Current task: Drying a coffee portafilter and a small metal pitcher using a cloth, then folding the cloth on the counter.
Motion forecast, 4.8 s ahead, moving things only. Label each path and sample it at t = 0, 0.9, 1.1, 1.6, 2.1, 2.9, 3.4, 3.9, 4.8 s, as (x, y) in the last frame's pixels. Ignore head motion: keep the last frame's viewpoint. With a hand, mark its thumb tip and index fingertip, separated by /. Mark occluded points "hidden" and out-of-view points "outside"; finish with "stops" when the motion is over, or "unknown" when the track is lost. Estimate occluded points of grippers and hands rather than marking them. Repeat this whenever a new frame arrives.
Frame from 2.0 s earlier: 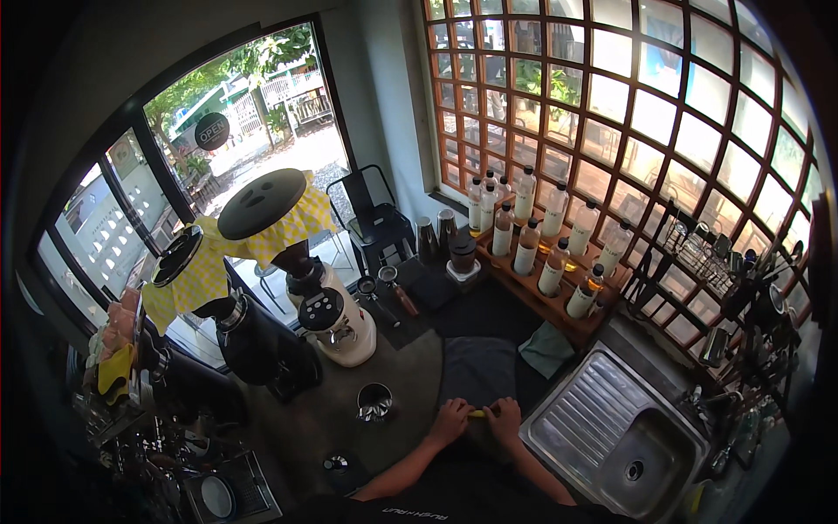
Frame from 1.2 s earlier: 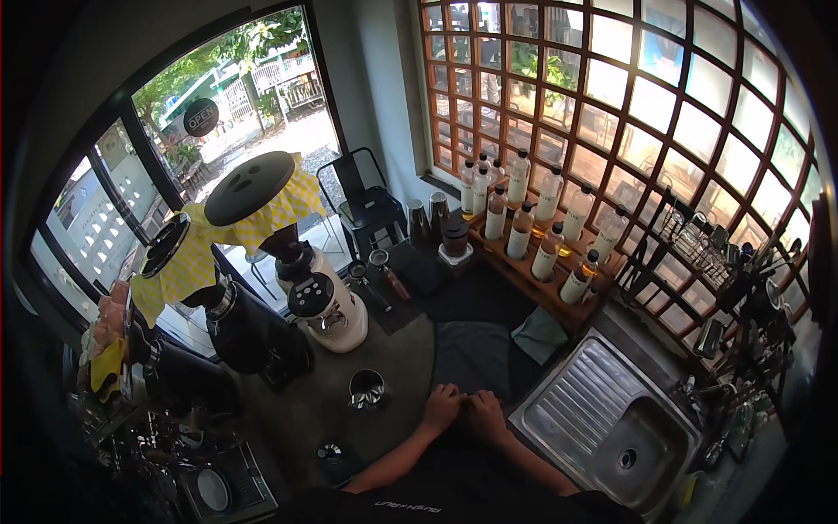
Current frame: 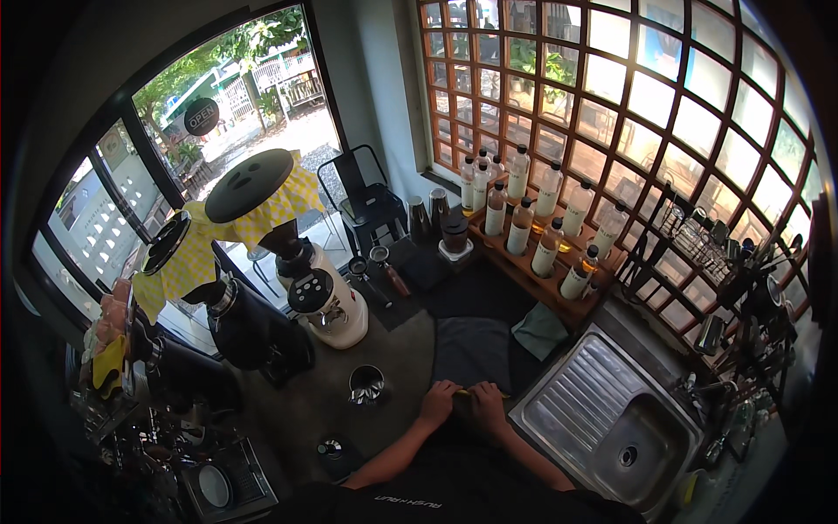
left hand: (451, 394)/(461, 387) (450, 384)/(458, 380) (450, 380)/(457, 377) (455, 391)/(458, 384) (458, 388)/(459, 384) stops
right hand: (475, 396)/(471, 392) (466, 394)/(467, 385) (460, 399)/(463, 388) (469, 394)/(469, 385) (472, 390)/(473, 386) (461, 406)/(468, 380) (471, 391)/(467, 377) (477, 395)/(476, 385) (479, 382)/(474, 373)

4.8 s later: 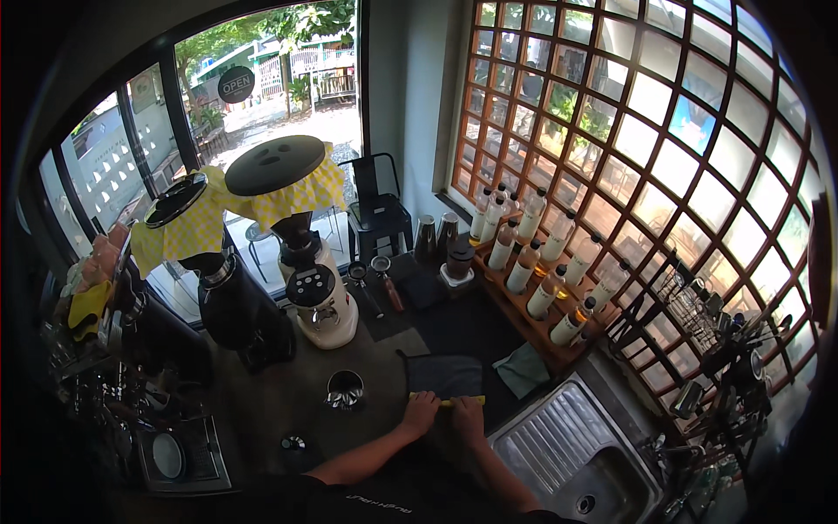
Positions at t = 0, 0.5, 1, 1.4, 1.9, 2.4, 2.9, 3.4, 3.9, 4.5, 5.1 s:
left hand: (435, 406)/(438, 403) (435, 401)/(437, 400) (433, 403)/(437, 400) (437, 399)/(437, 395) (436, 401)/(438, 393) (431, 408)/(430, 405) (433, 412)/(434, 406) (431, 411)/(433, 403) (429, 404)/(431, 399) (428, 396)/(429, 388) (429, 400)/(431, 388)
right hand: (454, 409)/(452, 400) (457, 405)/(455, 399) (457, 409)/(456, 400) (456, 408)/(457, 399) (457, 404)/(457, 398) (450, 414)/(451, 404) (439, 428)/(448, 407) (444, 415)/(446, 399) (447, 402)/(446, 397) stops

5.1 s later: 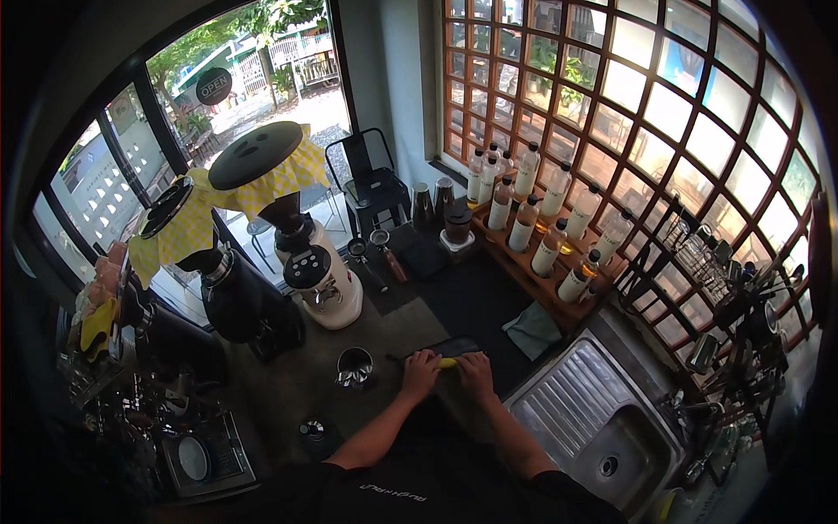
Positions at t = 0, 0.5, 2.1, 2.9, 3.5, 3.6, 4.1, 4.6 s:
grey and yellow microfiber cloth: (446, 358) (445, 374) (436, 377) (384, 471) outside outside outside outside
left hand: (442, 369)/(442, 356) (439, 375)/(440, 369) (439, 386)/(441, 373) (366, 461)/(352, 463) outside outside outside outside
right hand: (458, 366)/(456, 358) (457, 374)/(458, 373) (453, 385)/(457, 383) (400, 476)/(407, 471) outside outside outside outside

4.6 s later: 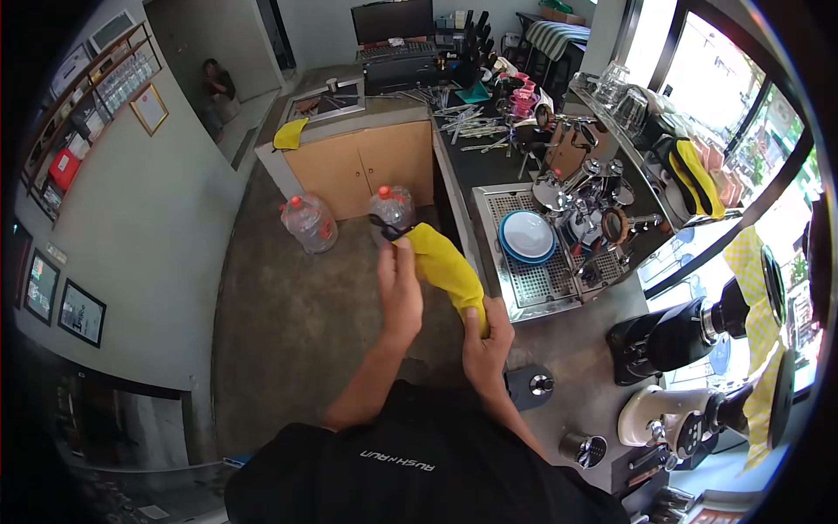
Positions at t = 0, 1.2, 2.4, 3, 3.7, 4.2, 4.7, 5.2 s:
grey and yellow microfiber cloth: (445, 269) (466, 280) (453, 296) (457, 307) (496, 349) (502, 444) (410, 468) (400, 501)
left hand: (401, 244)/(414, 236) (445, 267)/(463, 264) (442, 268)/(442, 260) (444, 278)/(452, 272) (513, 352)/(514, 332) (511, 455)/(531, 432) (419, 455)/(420, 450) (427, 483)/(433, 486)
right hand: (467, 309)/(471, 302) (474, 314)/(469, 322) (468, 338)/(470, 326) (444, 351)/(446, 352) (496, 354)/(483, 339) (509, 447)/(520, 432) (412, 496)/(423, 482) outside

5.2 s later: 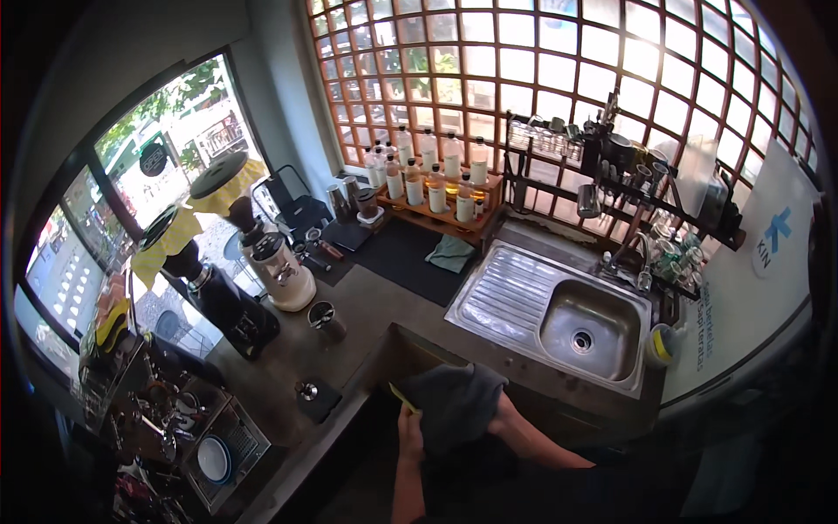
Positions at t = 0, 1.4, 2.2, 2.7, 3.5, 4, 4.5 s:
grey and yellow microfiber cloth: (453, 403) (499, 316) (479, 435) (469, 451) (546, 368) (547, 302) (520, 261)
left hand: (421, 405)/(423, 398) (482, 336)/(481, 340) (466, 450)/(469, 458) (454, 470)/(448, 487) (513, 369)/(516, 396) (522, 345)/(527, 365) (464, 324)/(472, 328)
right hand: (476, 372)/(457, 377) (498, 324)/(497, 303) (456, 440)/(454, 431) (452, 448)/(453, 437) (546, 348)/(534, 345) (546, 316)/(537, 295) (547, 243)/(536, 232)

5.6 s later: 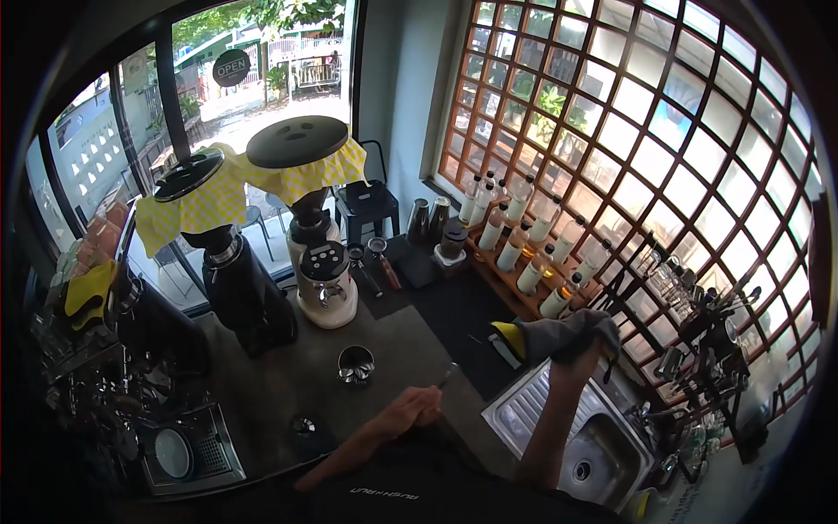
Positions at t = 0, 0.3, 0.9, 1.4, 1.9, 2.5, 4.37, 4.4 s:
grey and yellow microfiber cloth: (557, 339) (447, 374) (542, 365) (491, 446) (553, 446) (551, 480) (516, 518) (515, 518)
metal fork: (444, 380) hidden hidden hidden (498, 513) hidden (516, 490) (515, 489)
left hand: (433, 389)/(427, 412) (440, 400)/(445, 397) (459, 425)/(471, 418) (475, 458)/(482, 472) outside (539, 504)/(538, 519) (526, 500)/(530, 498) (522, 496)/(526, 496)
right hand: (601, 330)/(588, 316) (443, 383)/(446, 361) (598, 344)/(580, 315) (485, 460)/(486, 444) (559, 449)/(556, 429) (551, 485)/(545, 487) (516, 519)/(514, 500) (514, 521)/(513, 501)

